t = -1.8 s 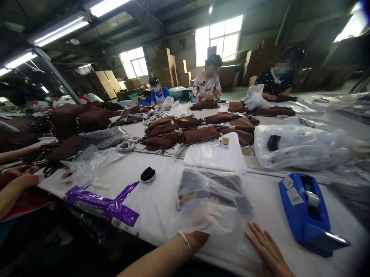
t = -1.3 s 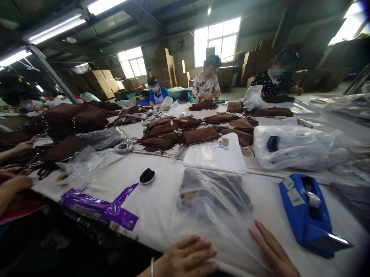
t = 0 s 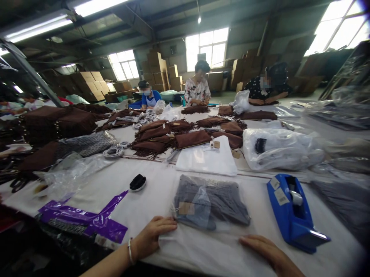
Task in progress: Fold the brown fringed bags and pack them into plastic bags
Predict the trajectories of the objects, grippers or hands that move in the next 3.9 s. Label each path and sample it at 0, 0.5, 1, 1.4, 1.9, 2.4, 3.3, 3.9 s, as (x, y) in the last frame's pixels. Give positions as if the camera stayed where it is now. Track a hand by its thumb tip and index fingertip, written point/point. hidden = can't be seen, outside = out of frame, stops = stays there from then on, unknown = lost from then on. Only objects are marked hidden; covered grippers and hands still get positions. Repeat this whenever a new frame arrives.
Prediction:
clear plastic bag: (209, 218) (214, 223) (213, 220) (212, 219) (213, 221) (215, 225) (211, 224) (208, 225)
folded dark bag with tag: (210, 202) (214, 216) (217, 213) (216, 215) (216, 218) (211, 220) (207, 219) (201, 222)
left hand: (165, 240)/(176, 230) (169, 207)/(169, 214) (208, 214)/(205, 212) (207, 213)/(202, 210) (207, 212)/(203, 211) (206, 215)/(202, 211) (202, 214)/(202, 211) (186, 208)/(184, 210)
right hand: (260, 275)/(245, 245) (260, 250)/(250, 240) unknown

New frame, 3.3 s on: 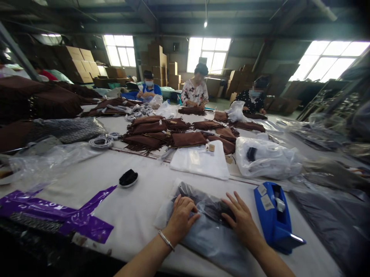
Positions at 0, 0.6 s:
left hand: (197, 215)/(197, 212) (181, 208)/(179, 209)
right hand: (225, 215)/(221, 202) (193, 207)/(195, 215)

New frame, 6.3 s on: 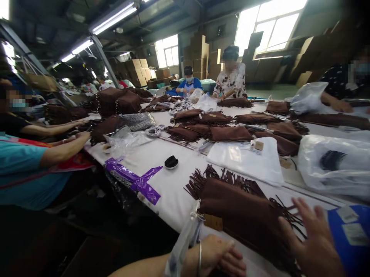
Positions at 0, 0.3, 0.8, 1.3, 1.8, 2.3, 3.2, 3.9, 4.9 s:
left hand: (231, 240)/(239, 257) (194, 240)/(194, 251) (208, 243)/(208, 239) (183, 221)/(181, 224) (188, 217)/(182, 221) (205, 218)/(209, 222) (197, 211)/(203, 213) (207, 217)/(204, 225) (205, 192)/(216, 196)
right hand: (278, 223)/(289, 204) (237, 240)/(234, 218) (215, 226)/(212, 225) (215, 203)/(212, 197) (217, 199)/(212, 195) (211, 221)/(210, 203) (207, 235)/(207, 208) (214, 220)/(206, 205) (228, 227)/(213, 210)

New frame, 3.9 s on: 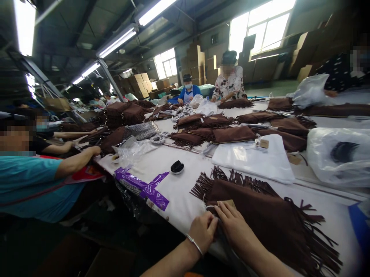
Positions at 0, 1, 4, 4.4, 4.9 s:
brown fringed bag: (259, 215) (254, 211) (247, 219) (246, 210) (250, 219)
left hand: (216, 218)/(215, 227) (213, 193)/(224, 197) (206, 177)/(206, 185) (232, 173)/(235, 186) (249, 199)/(256, 197)
right hand: (224, 221)/(215, 207) (240, 228)/(221, 210) (322, 230)/(305, 232) (270, 185)/(259, 190) (270, 206)/(257, 195)

